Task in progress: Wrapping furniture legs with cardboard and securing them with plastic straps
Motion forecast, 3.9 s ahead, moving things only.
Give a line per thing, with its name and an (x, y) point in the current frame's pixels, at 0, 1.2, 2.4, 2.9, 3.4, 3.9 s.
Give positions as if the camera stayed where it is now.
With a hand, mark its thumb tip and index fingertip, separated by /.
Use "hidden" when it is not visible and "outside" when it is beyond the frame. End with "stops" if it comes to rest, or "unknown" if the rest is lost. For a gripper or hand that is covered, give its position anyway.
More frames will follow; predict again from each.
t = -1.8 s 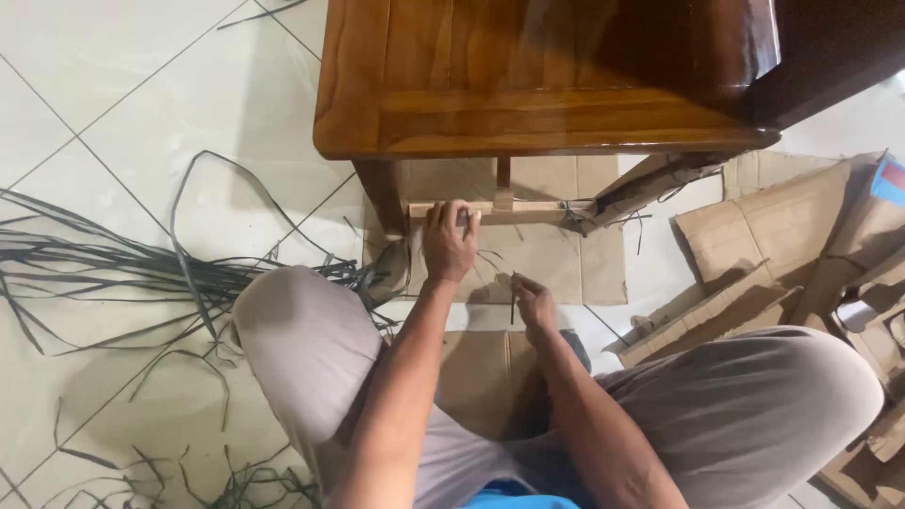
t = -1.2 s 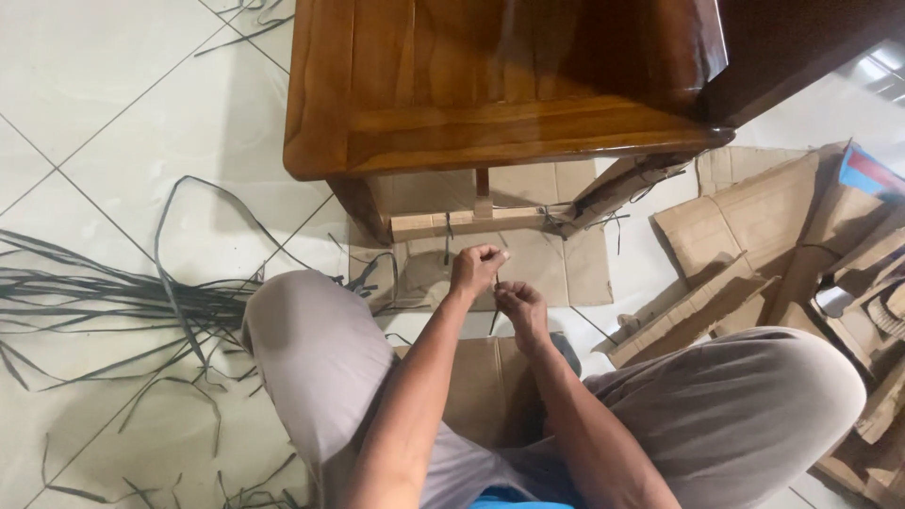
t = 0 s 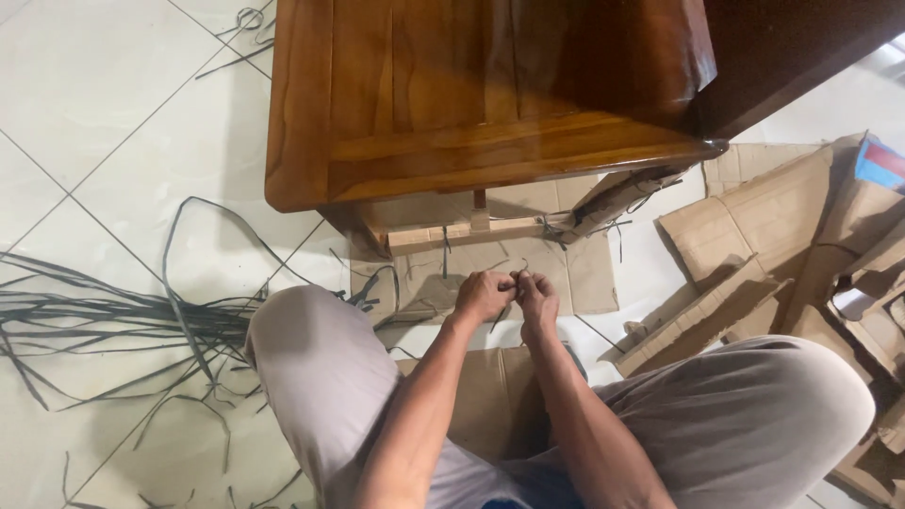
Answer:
short dark plastic strap: (513, 287) (493, 283) (494, 247) (500, 248) (502, 246) (505, 242)
left hand: (516, 292)/(515, 294) (500, 236)/(496, 230) (499, 224)/(497, 227) (504, 234)/(499, 236) (503, 239)/(496, 242) (500, 243)/(496, 244)
right hand: (522, 271)/(523, 277) (494, 246)/(493, 243) (501, 259)/(505, 251) (496, 262)/(499, 249) (498, 253)/(499, 260) (505, 254)/(504, 246)

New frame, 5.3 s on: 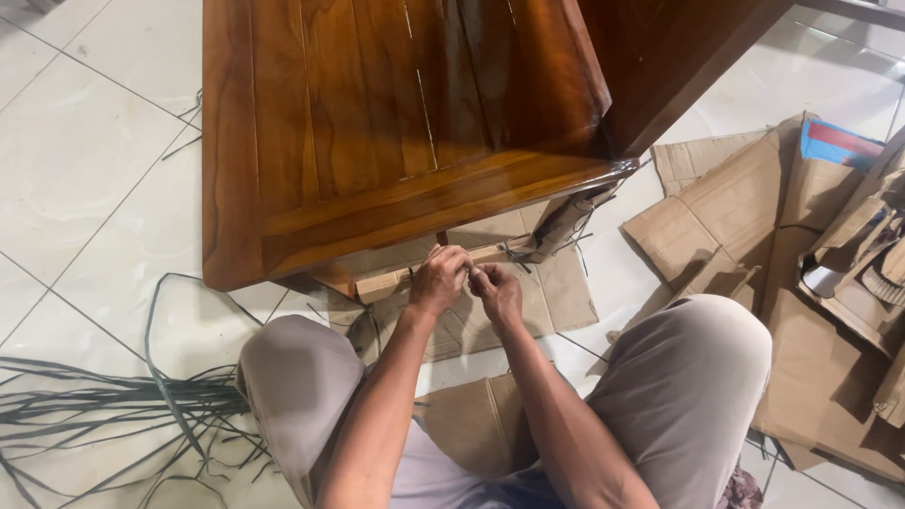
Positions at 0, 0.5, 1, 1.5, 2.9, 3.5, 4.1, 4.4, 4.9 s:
left hand: (466, 266)/(469, 269) (467, 268)/(472, 268) (468, 268)/(467, 263) (466, 276)/(467, 274) (456, 249)/(456, 256) (455, 251)/(457, 267) (459, 249)/(459, 251) (455, 247)/(454, 251) (461, 251)/(463, 254)
right hand: (473, 269)/(474, 272) (469, 274)/(469, 272) (473, 273)/(473, 270) (473, 271)/(474, 269) (473, 278)/(472, 280) (475, 287)/(474, 288) (479, 287)/(476, 291) (474, 281)/(474, 277) (483, 258)/(486, 257)

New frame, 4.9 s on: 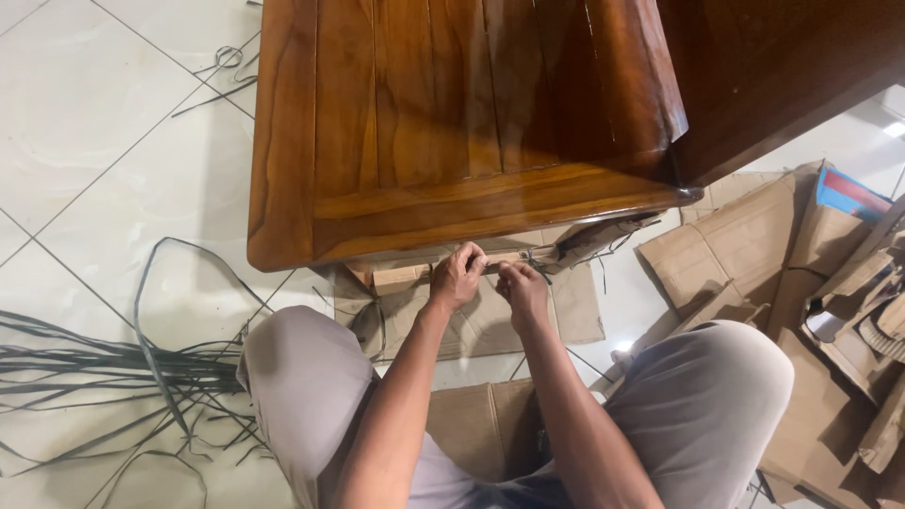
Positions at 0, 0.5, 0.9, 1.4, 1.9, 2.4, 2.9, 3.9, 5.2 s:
right hand: (502, 267)/(504, 267) (498, 274)/(498, 274) (488, 274)/(485, 269) (489, 273)/(487, 274) (494, 272)/(489, 273) (494, 268)/(495, 266) (493, 273)/(491, 268) stops

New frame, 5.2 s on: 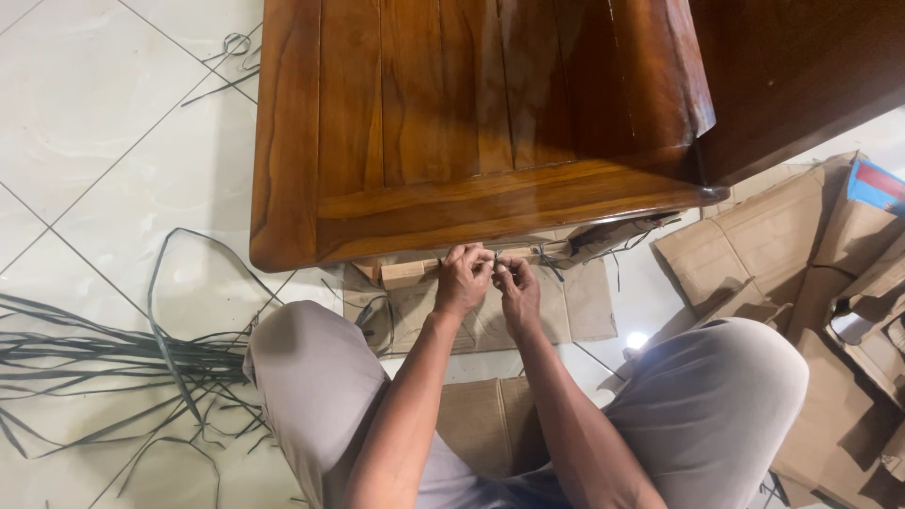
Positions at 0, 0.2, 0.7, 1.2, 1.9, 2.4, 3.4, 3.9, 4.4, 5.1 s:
right hand: (500, 265)/(501, 263) (499, 265)/(498, 263) (501, 266)/(501, 264) (502, 267)/(500, 264) (500, 266)/(497, 264) (500, 263)/(498, 262) (501, 284)/(496, 286) (506, 281)/(500, 288) (515, 273)/(506, 283) (527, 274)/(519, 282)

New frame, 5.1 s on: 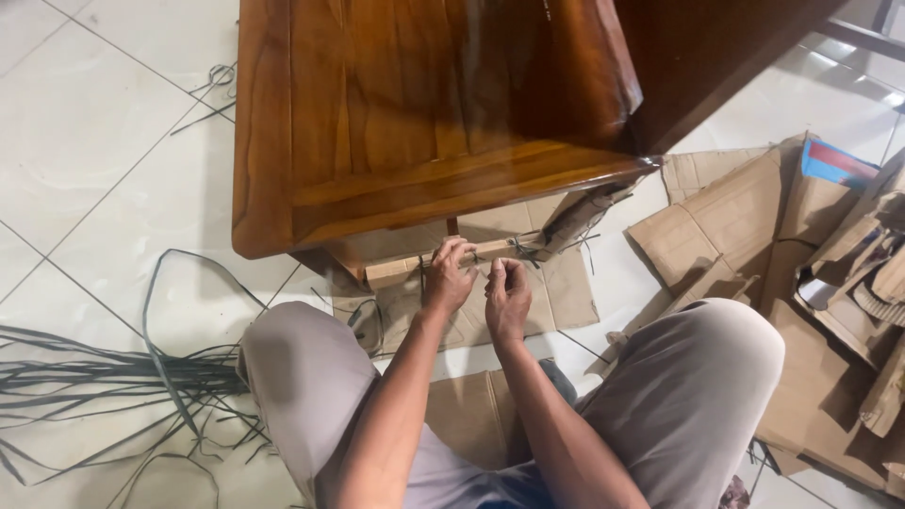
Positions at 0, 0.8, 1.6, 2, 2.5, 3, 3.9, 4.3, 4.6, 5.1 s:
varnished wooden chair: (436, 92) (436, 92) (443, 114) (457, 95) (472, 60) (471, 46) (445, 43) (414, 49) (409, 49) (414, 41)
short dark plastic strap: (478, 260) (577, 135) stops
left hand: (476, 270)/(477, 250) (470, 273)/(474, 255) (317, 285)/(276, 274) (346, 260)/(319, 227) (427, 240)/(396, 200) (442, 232)/(429, 191) (467, 239)/(458, 212) (490, 237)/(473, 215) (491, 245)/(477, 211) (507, 299)/(483, 292)
right hand: (499, 260)/(493, 270) (530, 271)/(523, 263) (540, 212)/(584, 212) (544, 170)/(601, 177) (595, 95)/(594, 107) (603, 66)/(604, 64) (514, 111)/(534, 96) (543, 103)/(553, 88) (546, 99)/(549, 88) (576, 129)/(552, 130)

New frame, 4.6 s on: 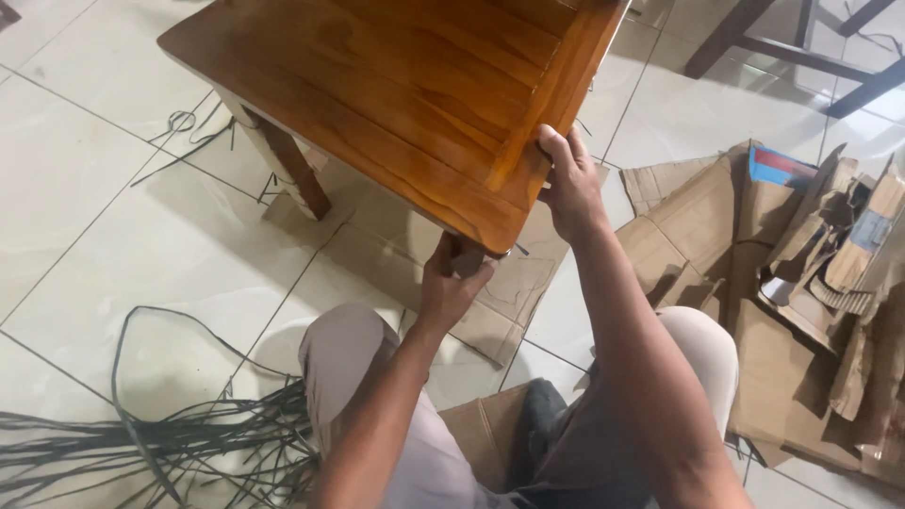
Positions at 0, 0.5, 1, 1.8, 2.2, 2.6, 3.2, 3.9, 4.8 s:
varnished wooden chair: (403, 88) (409, 80) (430, 72) stops
folded brown cardboard sleeve: (689, 291) (689, 291) (689, 291) (659, 324) (672, 304) (679, 297) (627, 293) (557, 286) (475, 257)
left hand: (498, 268)/(481, 236) (514, 319)/(487, 314) (610, 349)/(597, 321) (604, 341)/(596, 324) (603, 335)/(610, 300) (634, 335)/(677, 281) (652, 299)/(620, 268) (577, 313)/(538, 257) (502, 271)/(459, 222)
right hand: (543, 128)/(541, 117) (572, 154)/(545, 155) (626, 220)/(617, 223) (608, 370)/(615, 368) (650, 339)/(645, 329) (674, 316)/(645, 335) (635, 301)/(627, 287) (540, 320)/(555, 286) (479, 281)/(501, 239)

